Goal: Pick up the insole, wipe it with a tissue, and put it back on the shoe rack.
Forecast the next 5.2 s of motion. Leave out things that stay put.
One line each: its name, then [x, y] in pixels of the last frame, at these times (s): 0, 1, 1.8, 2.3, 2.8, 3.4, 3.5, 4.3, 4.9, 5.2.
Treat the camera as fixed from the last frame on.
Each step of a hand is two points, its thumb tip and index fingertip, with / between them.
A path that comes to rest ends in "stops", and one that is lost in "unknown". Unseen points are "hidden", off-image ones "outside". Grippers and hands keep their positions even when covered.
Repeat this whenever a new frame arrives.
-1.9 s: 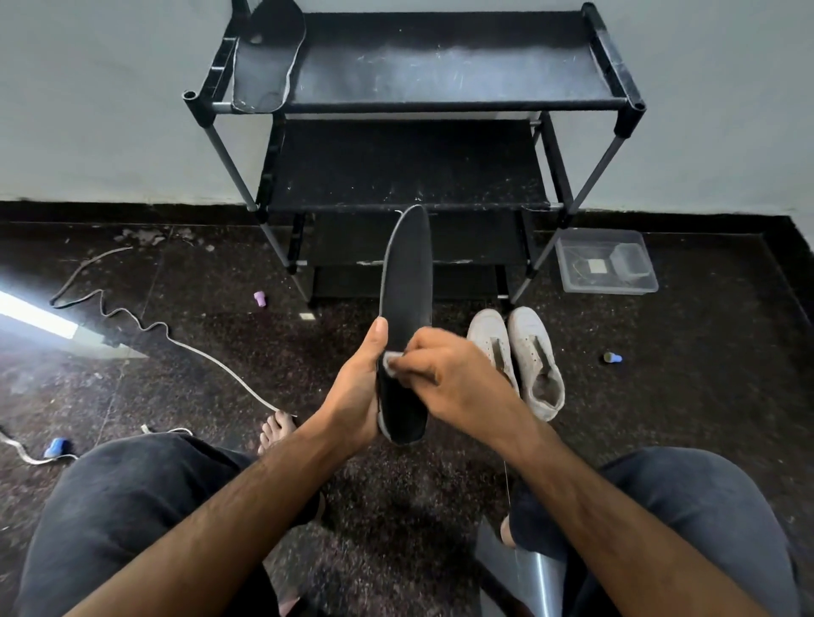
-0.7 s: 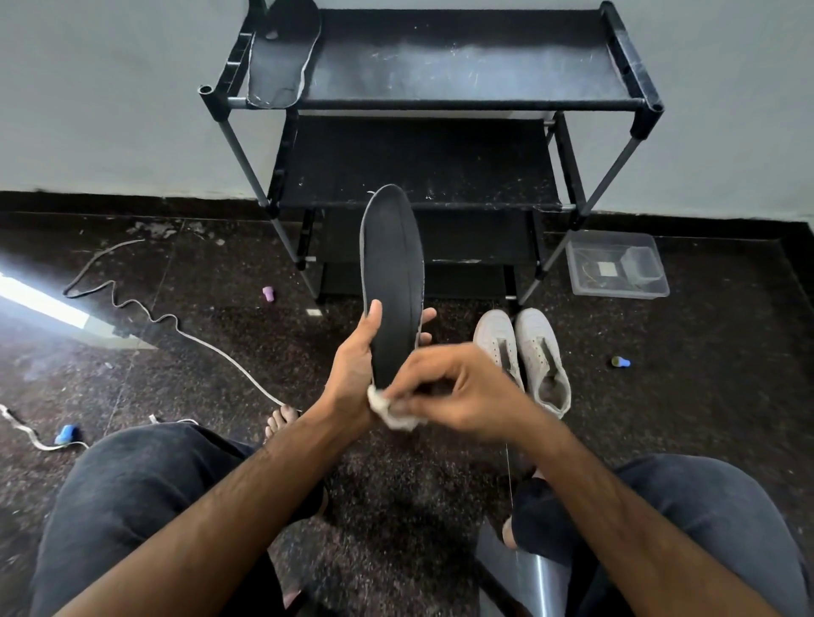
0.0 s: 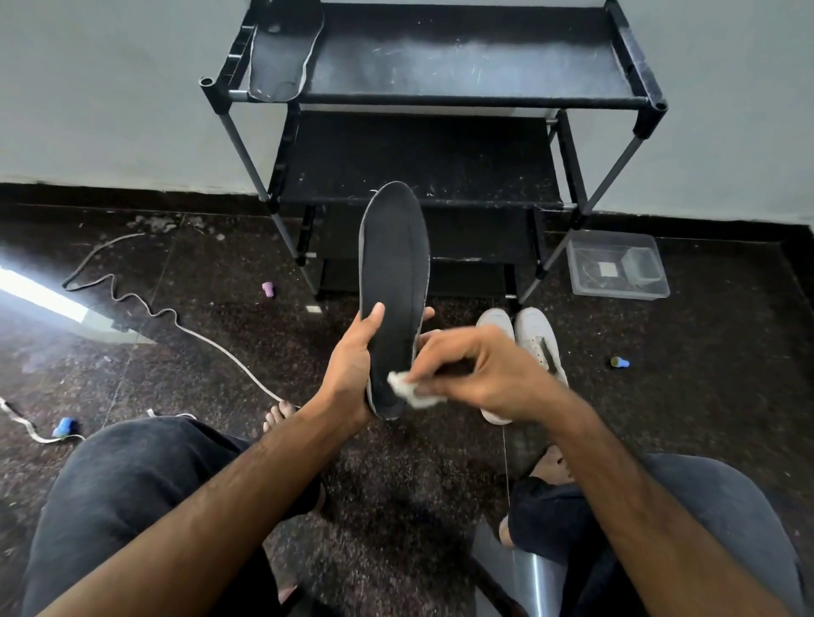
black and grey insole: [396, 300] [400, 312] [380, 296] [395, 307] [426, 342] [414, 375] [420, 383] [420, 414] [419, 423] [422, 408]
crumpled white tissue: [412, 389] [404, 393] [417, 356] [416, 353] [459, 315] [431, 319] [416, 330] [416, 337] [432, 314] [477, 280]
left hand: [379, 305]/[409, 311] [379, 319]/[409, 319] [357, 304]/[395, 303] [402, 322]/[399, 294] [425, 323]/[406, 294] [421, 345]/[417, 291] [426, 358]/[424, 291] [432, 382]/[436, 311] [441, 393]/[444, 316] [437, 384]/[438, 304]
right hand: [416, 387]/[406, 375] [408, 396]/[402, 391] [418, 358]/[412, 341] [422, 354]/[413, 343] [463, 315]/[454, 306] [436, 321]/[433, 310] [422, 337]/[416, 325] [420, 343]/[413, 334] [438, 325]/[432, 315] [479, 295]/[477, 281]

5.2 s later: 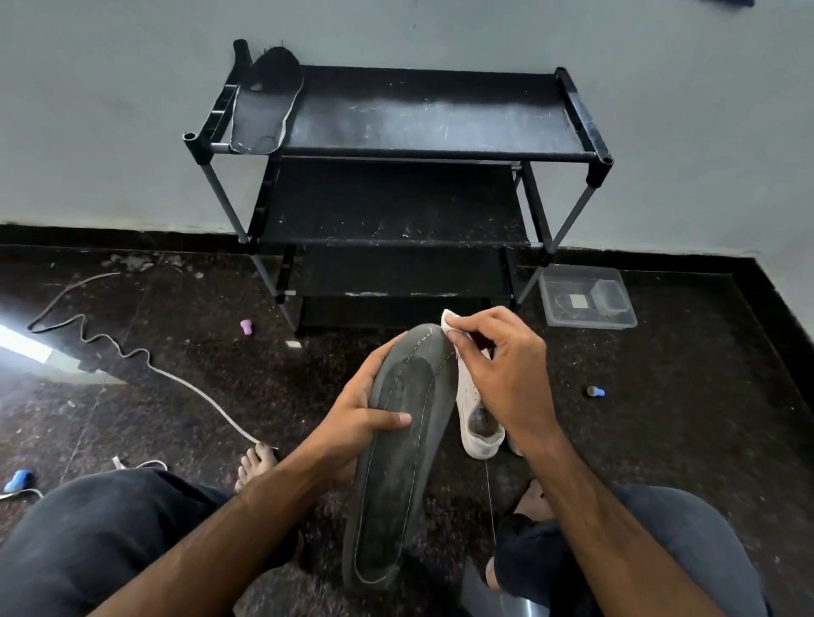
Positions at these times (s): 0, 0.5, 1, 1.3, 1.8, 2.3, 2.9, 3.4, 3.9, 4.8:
black and grey insole: [399, 448] [396, 453] [396, 452] [392, 439] [395, 455] [401, 453] [419, 437] [429, 448] [440, 418] [383, 393]
crumpled white tissue: [449, 319] [428, 348] [426, 355] [404, 372] [404, 359] [450, 326] [397, 364] [451, 324] [423, 332] [358, 416]
left hand: [414, 423]/[413, 343] [407, 416]/[411, 345] [404, 413]/[405, 341] [403, 404]/[392, 331] [406, 417]/[408, 341] [412, 423]/[413, 360] [425, 436]/[420, 346] [435, 450]/[442, 380] [444, 439]/[432, 345] [344, 344]/[400, 352]
right hand: [452, 333]/[449, 320] [436, 356]/[426, 346] [427, 364]/[424, 358] [415, 381]/[411, 372] [414, 370]/[408, 355] [455, 334]/[453, 325] [399, 374]/[396, 365] [456, 334]/[454, 325] [431, 343]/[425, 323] [372, 422]/[353, 414]

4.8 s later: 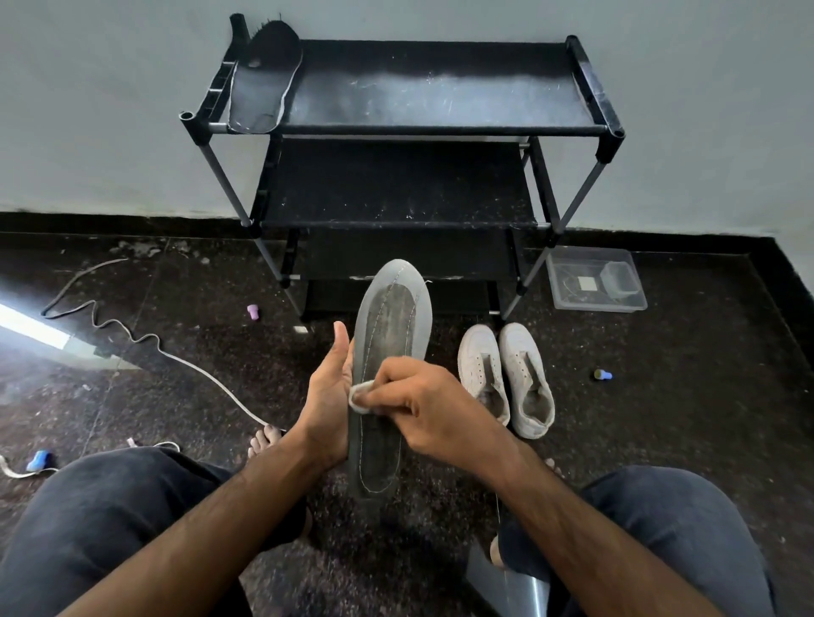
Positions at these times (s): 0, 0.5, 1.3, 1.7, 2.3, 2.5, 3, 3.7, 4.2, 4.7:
black and grey insole: [385, 374] [381, 364] [393, 370] [377, 362] [375, 342] [389, 345] [390, 349] [389, 365] [402, 338] [397, 331]
crumpled white tissue: [360, 397] [363, 390] [411, 334] [401, 358] [372, 387] [397, 356] [387, 351] [368, 373] [397, 343] [382, 360]
left hand: [346, 325]/[402, 333] [362, 332]/[400, 335] [370, 332]/[406, 332] [357, 323]/[387, 321] [350, 325]/[404, 339] [366, 329]/[416, 339] [346, 323]/[410, 336] [360, 329]/[411, 346] [361, 321]/[420, 335] [383, 337]/[419, 343]
right hand: [374, 402]/[355, 394] [376, 397]/[358, 389] [419, 344]/[410, 328] [414, 363]/[401, 345] [382, 396]/[370, 383] [409, 366]/[397, 351] [402, 361]/[389, 341] [375, 382]/[363, 370] [405, 352]/[397, 331] [395, 368]/[382, 350]

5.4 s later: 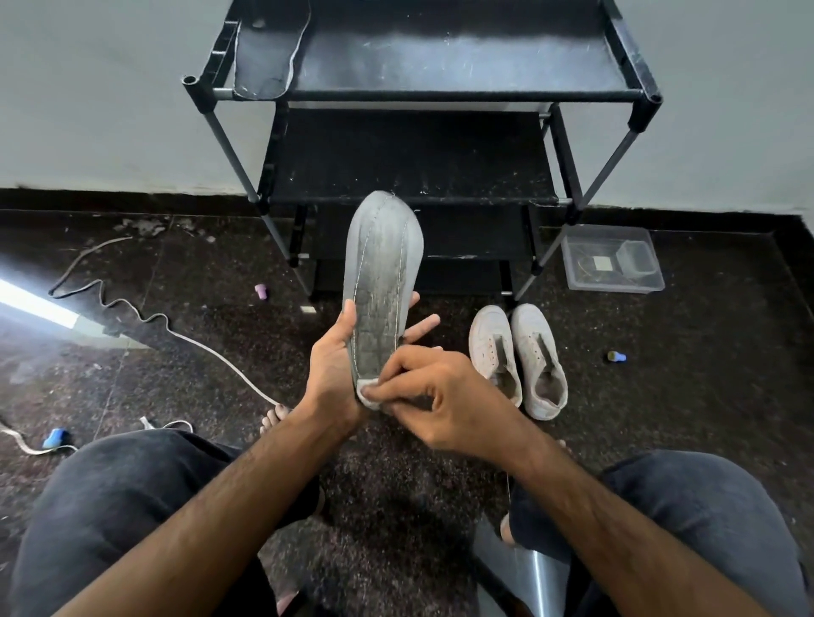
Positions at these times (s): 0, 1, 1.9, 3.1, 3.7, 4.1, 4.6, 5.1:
black and grey insole: [380, 299] [398, 272] [338, 35] stops
crumpled white tissue: [368, 392] [444, 307] outside outside outside outside outside [772, 186]
left hand: [350, 303]/[400, 298] [386, 316]/[388, 272] [321, 54]/[316, 15] outside outside outside outside [754, 193]/[760, 177]
right hand: [381, 400]/[366, 386] [452, 309]/[442, 296] outside outside outside outside outside [769, 195]/[769, 178]

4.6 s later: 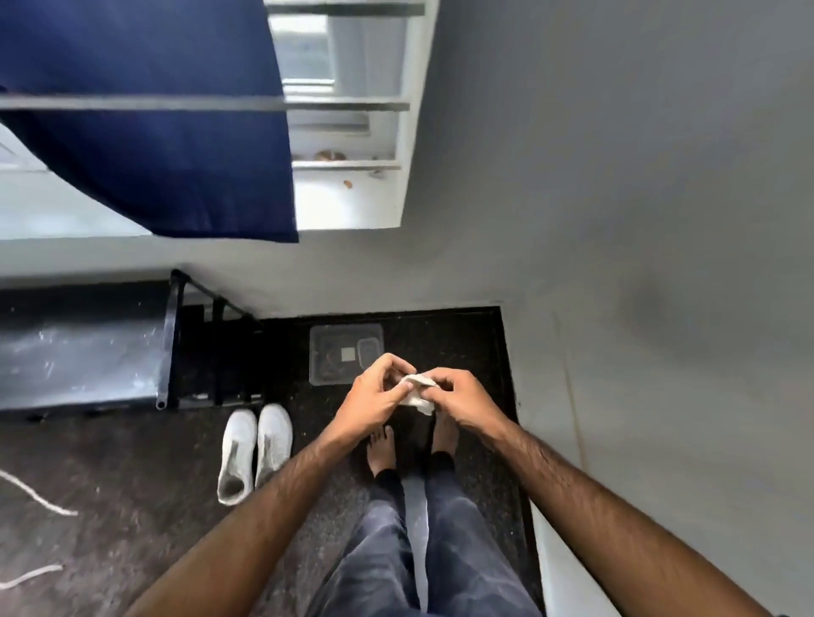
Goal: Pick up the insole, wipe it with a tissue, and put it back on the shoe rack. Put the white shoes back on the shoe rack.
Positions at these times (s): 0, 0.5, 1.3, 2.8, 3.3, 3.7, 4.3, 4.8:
crumpled white tissue: [418, 392] [381, 356] [368, 357] stops
white sneaker (left foot): [237, 455] [237, 455] [237, 455] [237, 455] [237, 455] [237, 455] [238, 448] [173, 496]
left hand: [411, 382]/[413, 376] [370, 359]/[370, 350] [361, 368]/[366, 363] outside/[98, 562] [104, 564]/[107, 514] [196, 499]/[201, 469] [221, 484]/[220, 468] [142, 536]/[142, 519]
right hand: [424, 394]/[412, 385] [385, 357]/[382, 346] [371, 350]/[363, 348] [203, 567]/[195, 498] [171, 558]/[195, 500] [222, 506]/[243, 477] [236, 488]/[256, 461] [177, 536]/[189, 501]

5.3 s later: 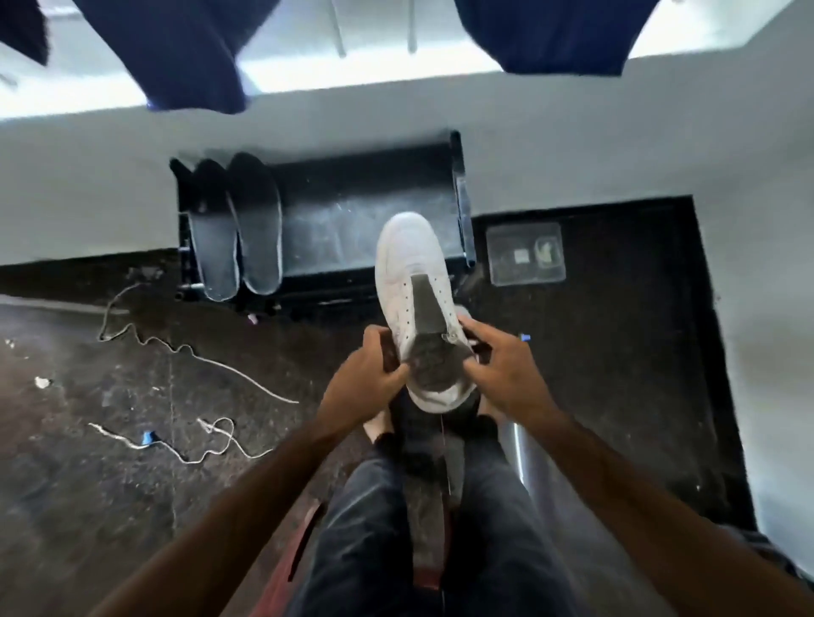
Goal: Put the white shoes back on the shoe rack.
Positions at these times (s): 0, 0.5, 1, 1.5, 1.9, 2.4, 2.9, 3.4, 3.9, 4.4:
white sneaker (left foot): [421, 312] [354, 213] [351, 211] [351, 211] [351, 211] [351, 211] [351, 211] [351, 211] [352, 213] [355, 217]
white sneaker (right foot): [463, 321] [463, 321] [463, 321] [463, 321] [457, 339] [486, 373] [505, 326] [442, 211] [428, 198] [425, 201]
left hand: [413, 362]/[393, 341] [349, 242]/[337, 241] [353, 290]/[352, 289] [452, 372]/[449, 361] [456, 376]/[445, 367] [486, 414]/[471, 394] [502, 383]/[488, 349] [416, 255]/[416, 222] [358, 239]/[334, 210] [331, 227]/[325, 185]
right hand: [467, 364]/[455, 312] [377, 233]/[361, 213] [450, 265]/[445, 249] [491, 377]/[498, 362] [470, 374]/[478, 356] [498, 415]/[499, 392] [528, 394]/[522, 354] [462, 254]/[457, 245] [444, 226]/[447, 210] [443, 221]/[444, 178]

